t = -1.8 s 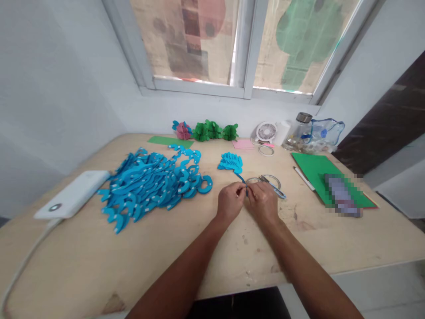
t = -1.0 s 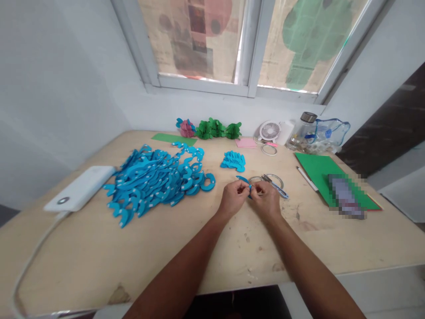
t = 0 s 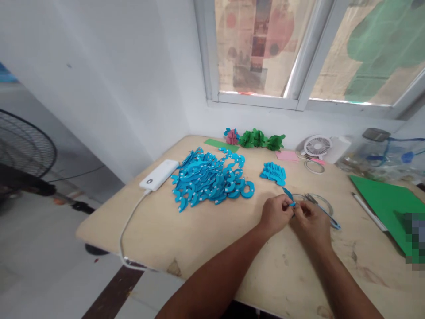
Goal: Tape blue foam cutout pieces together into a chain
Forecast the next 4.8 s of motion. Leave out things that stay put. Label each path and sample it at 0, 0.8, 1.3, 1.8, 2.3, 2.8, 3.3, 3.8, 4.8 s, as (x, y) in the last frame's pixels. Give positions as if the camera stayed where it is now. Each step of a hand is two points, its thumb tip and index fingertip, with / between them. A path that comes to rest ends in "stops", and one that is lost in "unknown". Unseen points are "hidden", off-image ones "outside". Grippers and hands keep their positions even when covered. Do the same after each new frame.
left hand: (292, 208)/(294, 209) (291, 208)/(293, 205) (293, 204)/(293, 204) (293, 204)/(295, 205) (293, 206)/(295, 206) (290, 204)/(293, 204) (283, 199)/(290, 196) (289, 199)/(290, 198) (294, 204)/(297, 204)

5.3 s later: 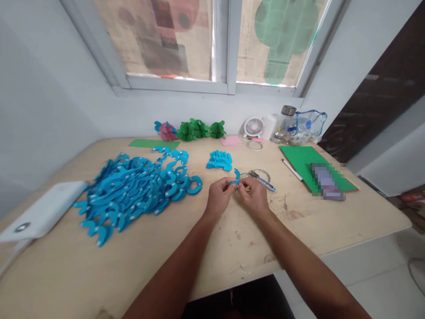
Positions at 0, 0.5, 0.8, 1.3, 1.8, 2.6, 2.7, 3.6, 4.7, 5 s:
curved blue foam cutout chain: (236, 180) (236, 180) (237, 182) (236, 180) (239, 176) (242, 174) (243, 174) (233, 181) (241, 188) (237, 185)
left hand: (236, 185)/(238, 185) (237, 186)/(240, 186) (239, 186)/(241, 185) (235, 184)/(235, 183) (238, 187)/(243, 184) (237, 186)/(239, 183) (237, 186)/(240, 183) (231, 180)/(231, 176) (243, 188)/(238, 182) (240, 187)/(238, 181)
right hand: (241, 186)/(238, 188) (242, 186)/(239, 190) (242, 185)/(239, 189) (243, 181)/(241, 186) (244, 178)/(237, 180) (249, 173)/(241, 178) (250, 173)/(242, 177) (241, 181)/(235, 177) (243, 177)/(243, 171) (243, 177)/(242, 172)

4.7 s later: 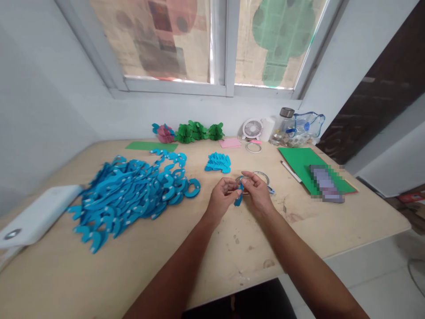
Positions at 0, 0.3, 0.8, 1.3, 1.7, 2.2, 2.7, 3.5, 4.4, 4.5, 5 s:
curved blue foam cutout chain: (240, 191) (236, 188) (232, 183) (234, 186) stops
left hand: (241, 191)/(236, 184) (239, 190)/(236, 184) (232, 185)/(233, 178) (235, 186)/(237, 181) (237, 186)/(238, 183) stops
right hand: (242, 180)/(242, 174) (241, 180)/(241, 175) (242, 182)/(240, 182) (243, 182)/(241, 184) stops

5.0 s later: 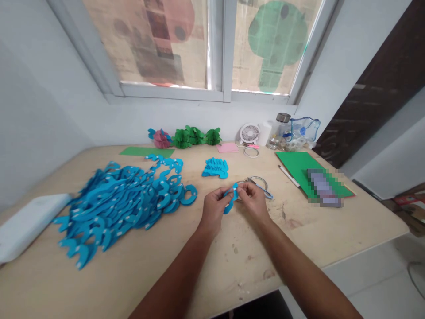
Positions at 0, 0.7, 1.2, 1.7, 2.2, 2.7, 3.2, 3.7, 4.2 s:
left hand: (237, 194)/(237, 190) (236, 192)/(235, 197) (236, 192)/(236, 195) (236, 193)/(237, 193) (238, 194)/(237, 194) (234, 193)/(234, 196) (236, 197)/(238, 208) (237, 194)/(234, 191) (235, 193)/(233, 191)

